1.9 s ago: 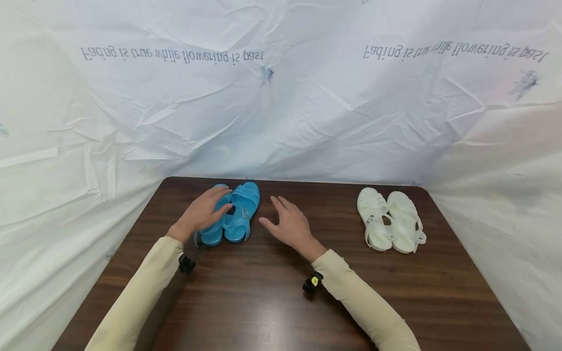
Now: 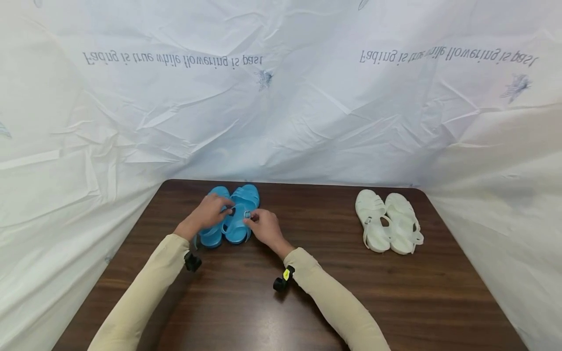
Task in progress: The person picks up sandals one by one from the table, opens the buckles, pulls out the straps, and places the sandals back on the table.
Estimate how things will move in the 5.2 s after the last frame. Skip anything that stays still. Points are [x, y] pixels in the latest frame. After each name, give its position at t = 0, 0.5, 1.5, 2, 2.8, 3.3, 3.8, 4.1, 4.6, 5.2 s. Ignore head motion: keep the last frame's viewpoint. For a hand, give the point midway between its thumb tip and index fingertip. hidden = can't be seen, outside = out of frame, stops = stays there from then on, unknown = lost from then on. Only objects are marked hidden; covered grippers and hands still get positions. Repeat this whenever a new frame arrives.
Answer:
blue jelly sandal: [241, 214] [244, 212] [280, 224] [290, 250] [290, 263] stops
left hand: [234, 210] [238, 204] [273, 225] [284, 251] [284, 263] [292, 260] [306, 269] [303, 276] stops
right hand: [246, 220] [250, 215] [291, 235] [303, 262] [305, 272] [304, 274] [307, 281] [305, 281] stops

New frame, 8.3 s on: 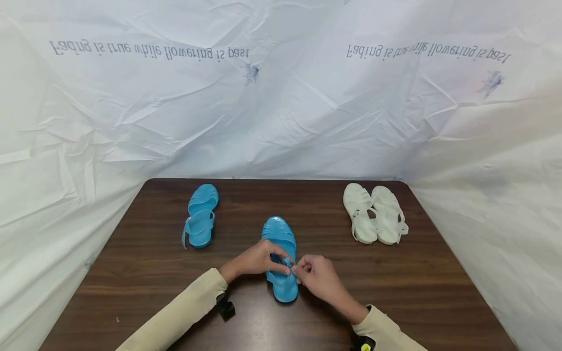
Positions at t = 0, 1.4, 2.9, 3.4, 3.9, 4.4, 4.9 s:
left hand: [294, 274] [293, 268] [289, 259] [290, 267] [291, 261] [294, 264] [292, 259]
right hand: [296, 275] [293, 272] [291, 274] [291, 275] [291, 272] [296, 265] [310, 274]

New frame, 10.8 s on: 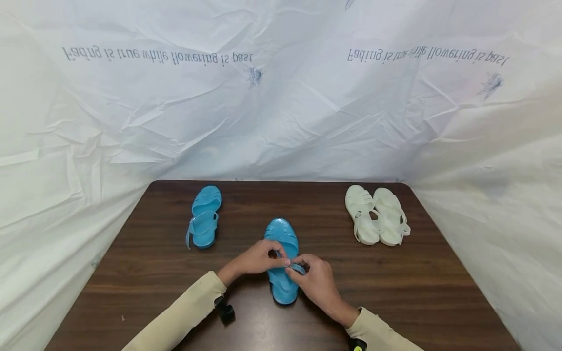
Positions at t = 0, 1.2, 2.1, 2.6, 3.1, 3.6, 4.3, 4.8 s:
left hand: [291, 266] [288, 267] [288, 268] [287, 268] [286, 267] [283, 261] [290, 257] [292, 252]
right hand: [290, 270] [290, 270] [291, 270] [290, 269] [290, 268] [292, 268] [296, 256] [302, 257]

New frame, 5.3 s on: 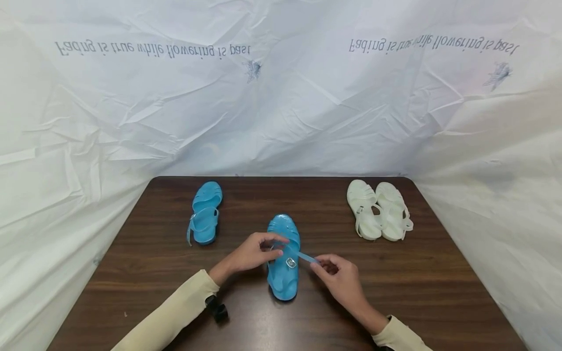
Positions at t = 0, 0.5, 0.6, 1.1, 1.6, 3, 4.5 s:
blue jelly sandal: [284, 257] [283, 257] [283, 257] [283, 257] [283, 256] [283, 256] [245, 209]
left hand: [287, 249] [280, 254] [280, 254] [274, 254] [281, 266] [278, 263] [238, 211]
right hand: [314, 265] [309, 270] [306, 268] [295, 265] [294, 274] [301, 271] [262, 221]

